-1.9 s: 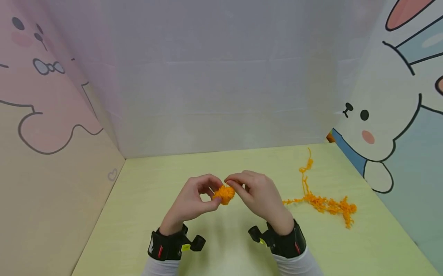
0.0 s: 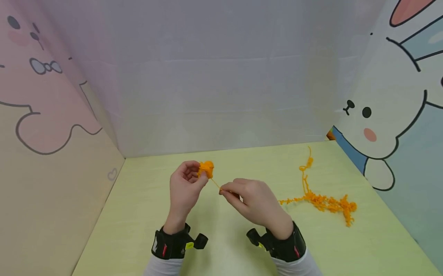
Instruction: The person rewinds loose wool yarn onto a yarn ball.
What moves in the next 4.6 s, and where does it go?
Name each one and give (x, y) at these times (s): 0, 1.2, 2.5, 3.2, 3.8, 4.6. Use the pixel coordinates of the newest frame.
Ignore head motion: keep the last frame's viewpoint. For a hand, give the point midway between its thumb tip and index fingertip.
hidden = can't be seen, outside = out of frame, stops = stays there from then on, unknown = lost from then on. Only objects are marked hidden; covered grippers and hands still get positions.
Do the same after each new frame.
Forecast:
orange yarn ball: (206, 169) (221, 191) (229, 193) (221, 180) (219, 172) (234, 195)
left hand: (203, 171) (218, 190) (227, 193) (216, 181) (216, 175) (229, 196)
right hand: (221, 195) (226, 184) (231, 183) unknown

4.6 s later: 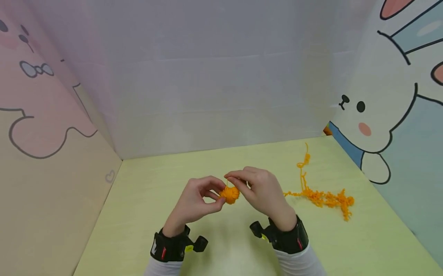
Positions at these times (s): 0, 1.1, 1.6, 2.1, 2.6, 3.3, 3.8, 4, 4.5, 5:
orange yarn ball: (230, 195) (214, 170) (223, 179) (231, 196) (217, 176) (221, 180) (227, 194) (224, 188) (228, 179) (220, 177)
left hand: (225, 196) (210, 174) (219, 183) (227, 196) (213, 178) (218, 182) (222, 195) (220, 188) (228, 178) (219, 178)
right hand: (227, 180) (220, 199) (225, 189) (228, 182) (224, 194) (227, 187) (228, 183) (228, 189) (234, 188) (225, 185)

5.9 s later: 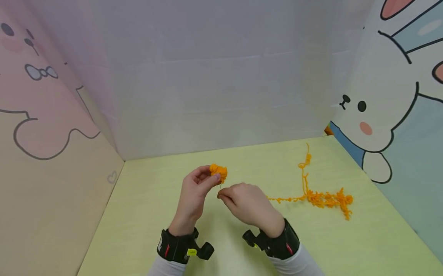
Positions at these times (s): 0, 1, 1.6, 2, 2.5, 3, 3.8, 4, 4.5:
orange yarn ball: (219, 172) (216, 172) (225, 178) (229, 186) (226, 186) (218, 172) (224, 183) (225, 188) (228, 186)
left hand: (217, 172) (214, 171) (225, 179) (227, 189) (223, 188) (218, 172) (225, 183) stops
right hand: (219, 199) (228, 199) (231, 182) (231, 179) (231, 180) (223, 191) (229, 184) (230, 181) (229, 179)

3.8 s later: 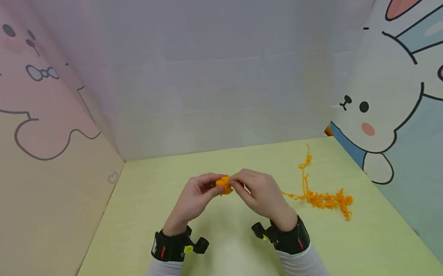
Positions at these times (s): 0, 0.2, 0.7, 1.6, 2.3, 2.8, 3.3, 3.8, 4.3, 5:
orange yarn ball: (224, 185) (225, 190) (228, 188) (219, 168) (228, 179) (237, 188) (226, 175) (220, 170) (228, 178) (232, 186)
loose tangled orange yarn: (326, 199) (325, 200) (325, 200) (333, 199) stops
left hand: (225, 184) (226, 189) (227, 186) (216, 167) (228, 175) (235, 186) (224, 173) (218, 169) (229, 178) (231, 182)
right hand: (229, 185) (230, 183) (229, 180) (225, 199) (237, 183) (239, 175) (230, 188) (227, 198) (233, 181) (238, 173)

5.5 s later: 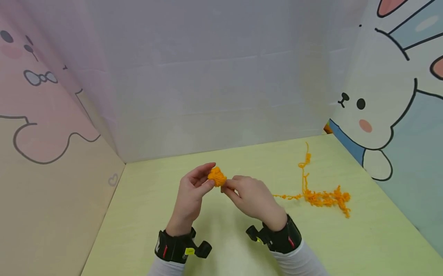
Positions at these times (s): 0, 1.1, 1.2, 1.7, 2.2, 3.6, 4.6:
orange yarn ball: (217, 176) (226, 184) (228, 189) (222, 182) (210, 170) (229, 192) (216, 170)
left hand: (214, 173) (224, 183) (225, 185) (219, 179) (207, 168) (226, 187) (211, 168)
right hand: (222, 191) (232, 181) (232, 180) (227, 183) (218, 197) (234, 179) (222, 200)

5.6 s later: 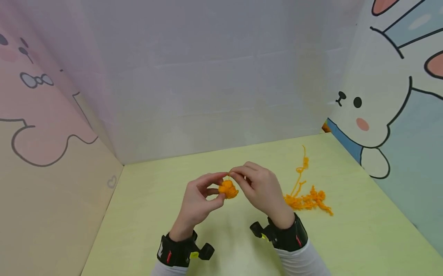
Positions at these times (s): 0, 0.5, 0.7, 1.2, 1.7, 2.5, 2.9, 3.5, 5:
orange yarn ball: (228, 189) (213, 174) (210, 171) (219, 179) (228, 193) (209, 169) (209, 168) (231, 190) (224, 184)
loose tangled orange yarn: (307, 201) (305, 201) (304, 202) (303, 201) (303, 201) (301, 201) (301, 201) (301, 200) (291, 202)
left hand: (225, 186) (210, 172) (207, 170) (218, 178) (224, 184) (204, 166) (208, 168) (229, 191) (223, 184)
right hand: (229, 176) (221, 193) (220, 198) (225, 187) (228, 181) (219, 197) (221, 195) (231, 175) (229, 176)

